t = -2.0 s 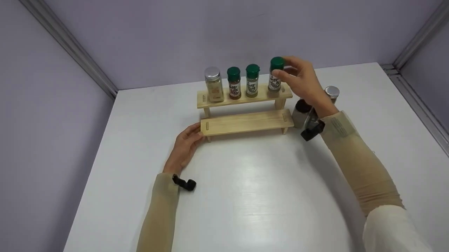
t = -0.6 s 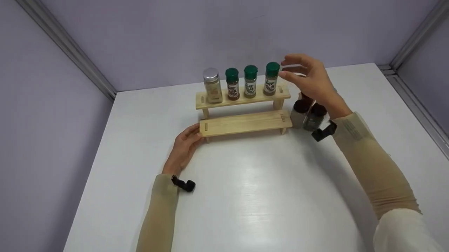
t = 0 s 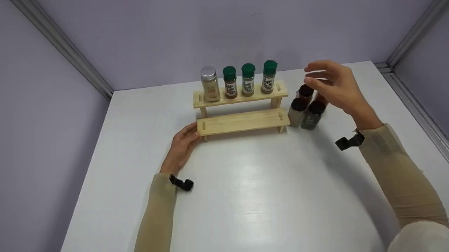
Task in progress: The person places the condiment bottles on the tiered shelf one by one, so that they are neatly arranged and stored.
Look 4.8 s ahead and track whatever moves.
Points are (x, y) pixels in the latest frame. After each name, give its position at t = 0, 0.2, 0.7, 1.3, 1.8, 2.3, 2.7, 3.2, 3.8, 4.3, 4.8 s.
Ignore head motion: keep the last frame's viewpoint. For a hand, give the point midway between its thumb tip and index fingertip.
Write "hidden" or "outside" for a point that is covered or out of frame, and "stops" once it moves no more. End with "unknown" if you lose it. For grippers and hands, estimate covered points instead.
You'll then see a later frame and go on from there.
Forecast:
black-capped jar of dark green herbs: (312, 115) (312, 115) (312, 115) (312, 115) (312, 115) (314, 112) (320, 108) (319, 103) (296, 97) (270, 97) (248, 101)
right hand: (305, 74) (313, 79) (323, 97) (317, 109) (313, 110) (316, 105) (321, 101) (323, 96) (299, 89) (272, 88) (249, 94)

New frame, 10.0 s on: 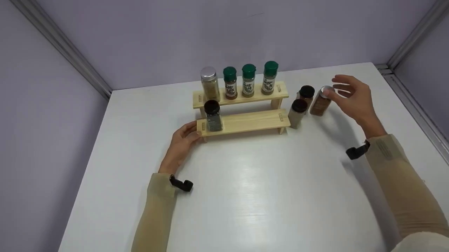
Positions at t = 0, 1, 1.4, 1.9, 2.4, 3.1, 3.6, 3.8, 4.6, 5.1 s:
silver-capped jar of brown spice: (322, 101) (321, 100) (322, 100) (326, 97) (330, 92) (323, 86) (299, 87) (290, 87) (262, 94) (250, 99)
right hand: (328, 85) (322, 94) (321, 94) (326, 90) (330, 84) (323, 76) (299, 76) (290, 77) (260, 85) (246, 91)

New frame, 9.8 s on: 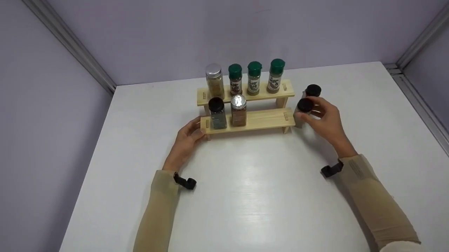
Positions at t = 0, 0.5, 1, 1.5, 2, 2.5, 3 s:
black-capped jar of pale powder: (302, 113) (303, 112) (306, 110) (311, 105) (295, 99) (282, 100) (267, 106)
right hand: (302, 106) (301, 106) (305, 102) (313, 96) (294, 90) (280, 92) (265, 98)

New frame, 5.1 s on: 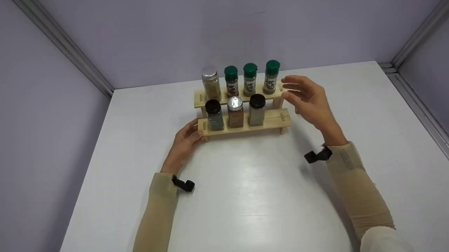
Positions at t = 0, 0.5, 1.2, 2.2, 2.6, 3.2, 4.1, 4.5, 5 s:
black-capped jar of orange-brown spice: (305, 99) (305, 99) (305, 99) (305, 100) (306, 99) (309, 91) (306, 88) (299, 91) (290, 96)
right hand: (284, 86) (301, 79) (309, 84) (305, 94) (305, 92) (309, 84) (305, 80) (298, 84) (290, 88)

